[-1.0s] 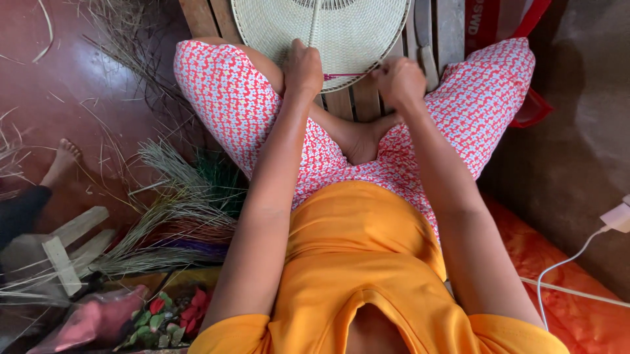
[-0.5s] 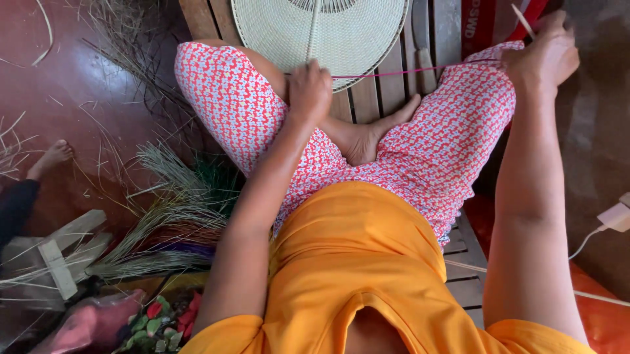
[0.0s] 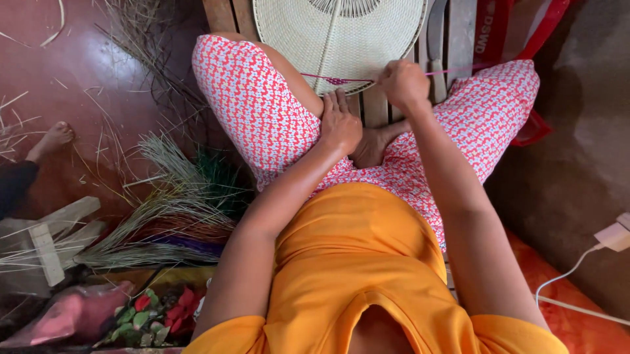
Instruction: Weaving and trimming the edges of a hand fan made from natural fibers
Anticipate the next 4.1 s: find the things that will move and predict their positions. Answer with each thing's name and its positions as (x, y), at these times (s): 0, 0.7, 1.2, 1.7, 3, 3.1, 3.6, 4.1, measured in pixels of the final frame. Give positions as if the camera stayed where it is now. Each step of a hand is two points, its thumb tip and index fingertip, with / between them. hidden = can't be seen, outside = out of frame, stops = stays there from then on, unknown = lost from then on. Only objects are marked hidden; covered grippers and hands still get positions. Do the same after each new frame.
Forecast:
thin magenta fiber strand: (372, 81) (392, 81) (390, 76) (423, 78) (428, 81) (442, 78) (447, 76) (425, 80)
small wooden weaving pick: (490, 46) (433, 54) (438, 54) (505, 34) (371, 75) (382, 78) (386, 77) (368, 75)
left hand: (356, 119)/(348, 104) (354, 116)/(348, 95) stops
right hand: (382, 74)/(394, 76) (446, 59)/(449, 59) (446, 66)/(462, 70) (500, 43)/(519, 46) (368, 85)/(383, 87) (382, 87)/(393, 83) (389, 80)/(400, 78) (365, 82)/(381, 91)

